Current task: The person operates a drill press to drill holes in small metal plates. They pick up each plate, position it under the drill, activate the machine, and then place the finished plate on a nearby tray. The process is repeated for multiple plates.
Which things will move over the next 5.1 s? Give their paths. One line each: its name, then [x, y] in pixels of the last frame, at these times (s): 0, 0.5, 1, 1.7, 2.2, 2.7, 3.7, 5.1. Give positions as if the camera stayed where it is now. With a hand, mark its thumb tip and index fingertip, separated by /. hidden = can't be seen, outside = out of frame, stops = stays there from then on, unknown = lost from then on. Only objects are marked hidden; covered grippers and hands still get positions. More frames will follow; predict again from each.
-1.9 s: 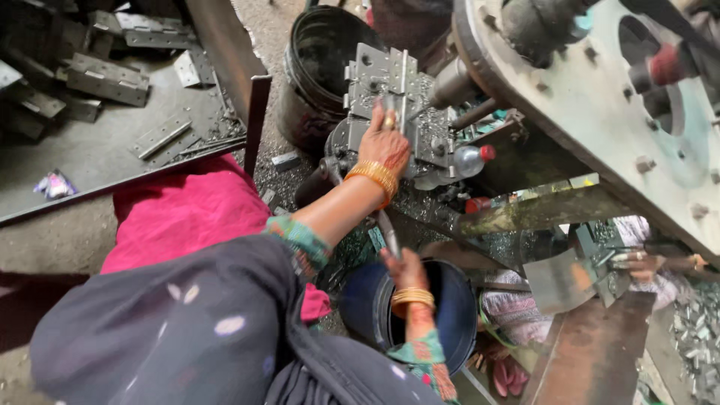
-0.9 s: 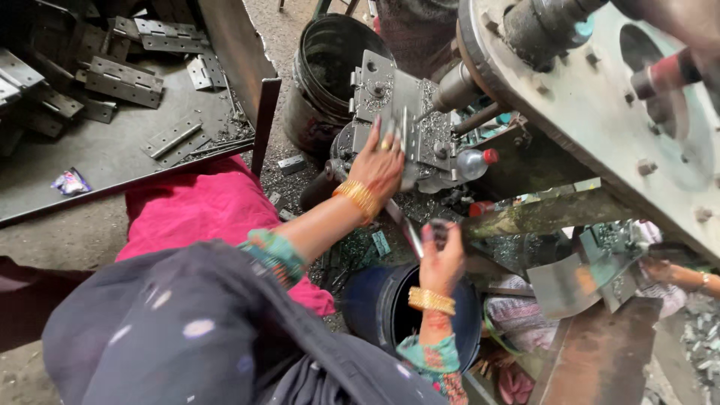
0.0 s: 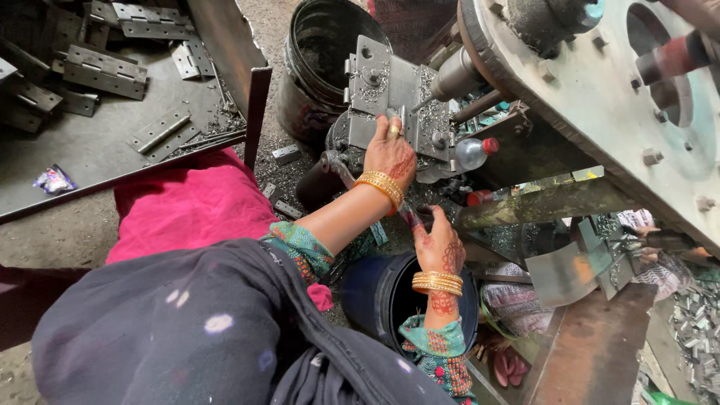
metal feed lever: [409, 216] [397, 225] [386, 220] [383, 231] [395, 210] [393, 206] [411, 215] [394, 224]
steel hinge plate: [397, 133] [403, 125] [394, 104] [401, 94] [401, 95] [401, 95] [401, 95] [405, 75]
steel hinge plate: [106, 72] [106, 72] [106, 72] [106, 72] [90, 84] [143, 129] [395, 145] [398, 122]
shiny steel hinge plate: hidden hidden hidden hidden hidden [171, 136] [150, 141] [150, 141]
left hand: [407, 158]/[393, 151] [406, 147]/[394, 144] [396, 130]/[386, 119] [398, 128]/[394, 114] [113, 96]/[97, 75] [155, 137]/[149, 128] [401, 171]/[389, 166] [403, 139]/[392, 133]
right hand: [419, 220]/[431, 211] [396, 242]/[398, 244] [382, 244]/[395, 256] [376, 249]/[386, 262] [424, 199]/[433, 204] [415, 195]/[426, 202] [414, 222]/[432, 205] [389, 243]/[396, 254]

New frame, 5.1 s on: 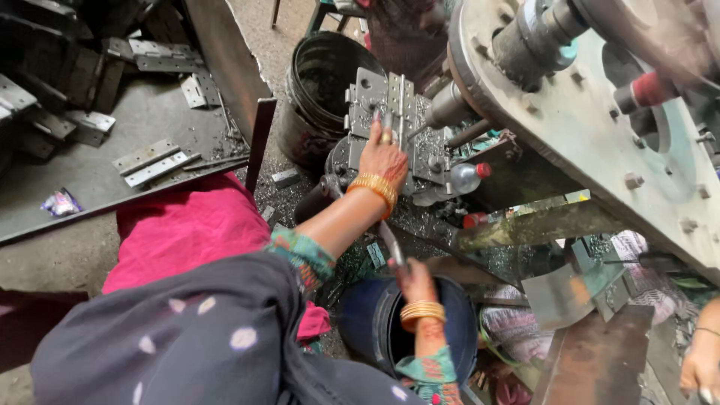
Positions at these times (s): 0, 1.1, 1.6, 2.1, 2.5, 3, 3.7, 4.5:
metal feed lever: [390, 242] [415, 234] [411, 231] [409, 231] [381, 250] [387, 239] [377, 248] [407, 218]
steel hinge plate: [395, 144] [397, 177] [395, 168] [395, 146] [395, 149] [393, 133] [398, 118] [391, 119]
shiny steel hinge plate: [154, 163] [154, 163] [154, 163] [154, 163] [154, 163] [154, 163] [154, 163] [172, 164]
left hand: [399, 160]/[388, 154] [396, 187]/[399, 178] [401, 184]/[391, 179] [405, 168]/[392, 159] [401, 169]/[390, 159] [397, 158]/[386, 154] [397, 142]/[391, 127] [163, 169]/[161, 165]
right hand: [386, 261]/[392, 272] [435, 221]/[443, 222] [430, 221]/[437, 223] [414, 240]/[427, 228] [382, 259]/[384, 268] [385, 255]/[395, 265] [366, 266]/[381, 264] [429, 217]/[438, 223]

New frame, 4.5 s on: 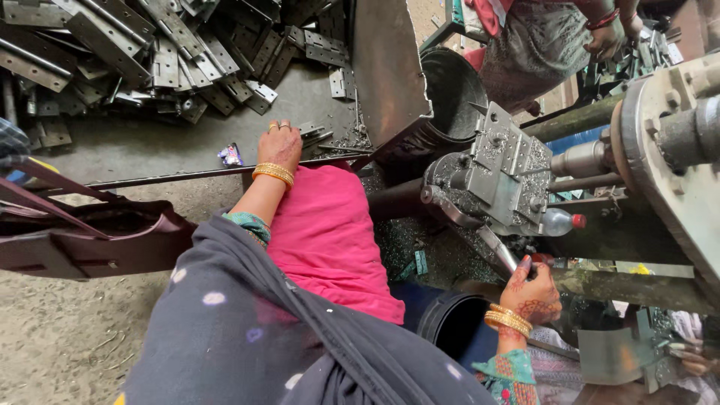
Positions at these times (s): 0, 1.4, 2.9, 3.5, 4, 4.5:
metal feed lever: [501, 251] [473, 262] [450, 258] [444, 265] [496, 280] [495, 269]
steel hinge plate: [518, 155] [519, 141] hidden hidden hidden hidden
shiny steel hinge plate: [302, 137] [508, 182] [512, 158] [511, 152] [499, 225] [505, 200]
left hand: [292, 139]/[290, 135] [502, 206]/[485, 207] [503, 187]/[499, 170] [506, 176]/[500, 159] [496, 228]/[501, 218] [496, 221]/[487, 213]
right hand: [527, 258]/[531, 266] [469, 280]/[477, 279] [450, 272]/[451, 284] [444, 275]/[448, 284] [528, 273]/[521, 274] [515, 262]/[512, 270]

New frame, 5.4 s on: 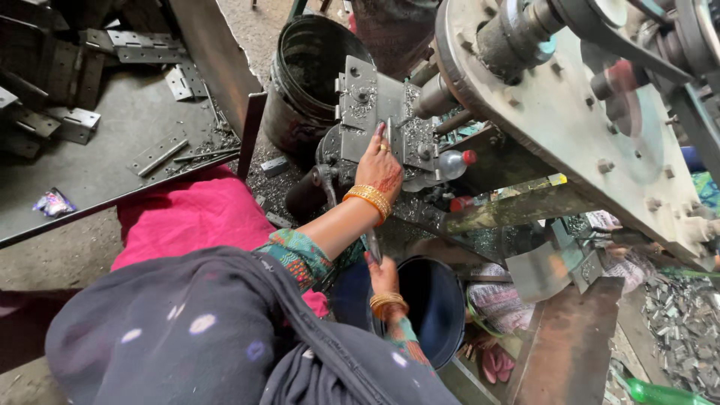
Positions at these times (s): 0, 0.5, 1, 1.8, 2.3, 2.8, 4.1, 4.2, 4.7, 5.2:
metal feed lever: [371, 241] [373, 242] [380, 236] [380, 231] [394, 215] [390, 210] [395, 228] [383, 231] [370, 233] [370, 240]
shiny steel hinge plate: [388, 139] [388, 135] [385, 122] [388, 104] [381, 108] [381, 108] [390, 91] [390, 83] [384, 81] hidden
dull steel hinge plate: [162, 158] [162, 158] [162, 158] [162, 158] [159, 158] [161, 156] [387, 142] [388, 135] [383, 132] [384, 119]
left hand: [393, 170]/[381, 164] [390, 154]/[380, 144] [386, 142]/[376, 138] [386, 134]/[381, 126] [178, 152]/[153, 121] [187, 169]/[172, 144] [388, 163]/[378, 171] [389, 163]/[377, 173] [383, 157]/[375, 158] [384, 144]/[373, 140]
right hand: [379, 244]/[378, 251] [373, 251]/[379, 259] [375, 248]/[383, 257] [373, 251]/[380, 254] [419, 199]/[427, 203] [412, 201]/[423, 206] [396, 243]/[408, 234] [380, 245]/[390, 247] [374, 247]/[385, 253] [368, 247]/[377, 257]

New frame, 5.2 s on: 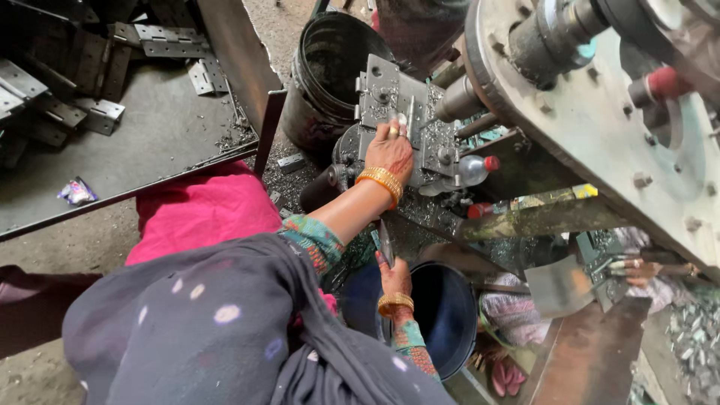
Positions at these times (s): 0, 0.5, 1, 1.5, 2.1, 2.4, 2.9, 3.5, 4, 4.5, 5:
metal feed lever: [385, 241] [385, 243] [421, 236] [415, 233] [403, 233] [389, 240] [396, 236] [412, 234] [423, 227] [413, 217] [423, 218]
dull steel hinge plate: [407, 119] [408, 112] [434, 157] [408, 160] [408, 139] [411, 131] [412, 120] [413, 110] stops
steel hinge plate: [170, 40] [170, 40] [170, 40] [170, 40] [170, 40] [170, 40] [170, 40] [170, 40] [168, 59] [170, 124] [421, 160]
steel hinge plate: [207, 77] [207, 77] [207, 77] [207, 77] [207, 77] [207, 77] [207, 77] [207, 77] [202, 101] [196, 130] [220, 134]
dark steel hinge plate: hidden hidden hidden hidden hidden hidden hidden hidden hidden [126, 121] [150, 125]
left hand: [405, 145]/[394, 140] [404, 135]/[397, 121] [437, 168]/[436, 160] [409, 187]/[398, 179] [414, 163]/[401, 158] [411, 156]/[401, 147] [408, 149]/[399, 139] [278, 166]/[276, 154] [219, 84]/[220, 67] [198, 144]/[198, 136] [415, 175]/[407, 171]
right hand: [383, 248]/[391, 258] [377, 256]/[384, 261] [443, 219]/[449, 220] [427, 224]/[434, 224] [400, 245]/[405, 256] [384, 252]/[390, 260] [393, 254]/[396, 261] [444, 234]/[447, 234] [457, 221]/[462, 227] [433, 209]/[444, 213] [427, 224]/[440, 219]

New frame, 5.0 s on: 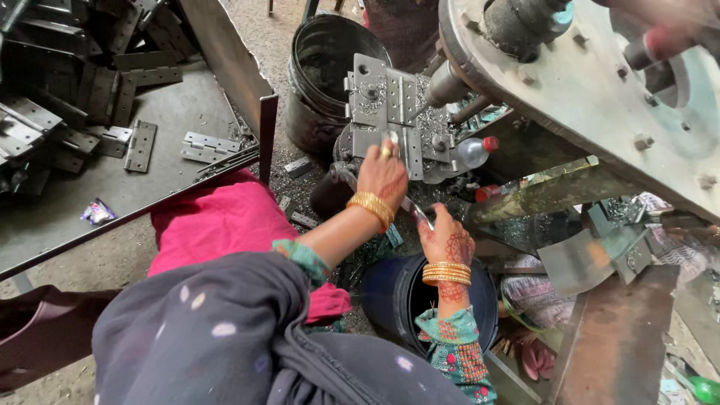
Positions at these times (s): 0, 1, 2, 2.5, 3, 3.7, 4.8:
metal feed lever: [414, 210] [414, 215] [388, 229] [386, 238] [413, 230] [406, 220] [391, 235]
dull steel hinge plate: [401, 99] [398, 82] hidden hidden hidden hidden hidden
steel hinge plate: [402, 153] [396, 132] [393, 113] [388, 105] [417, 162] [389, 138] [394, 116]
left hand: [401, 169]/[393, 166] [406, 172]/[389, 164] [395, 136]/[385, 129] [392, 124]/[385, 113] [418, 168]/[421, 157] [404, 160]/[388, 152] [396, 142]/[387, 131]
right hand: [418, 216]/[431, 210] [418, 232]/[429, 220] [393, 246]/[404, 255] [384, 249]/[396, 258] [435, 213]/[440, 213] [409, 231]/[421, 226] [386, 250]/[398, 257]

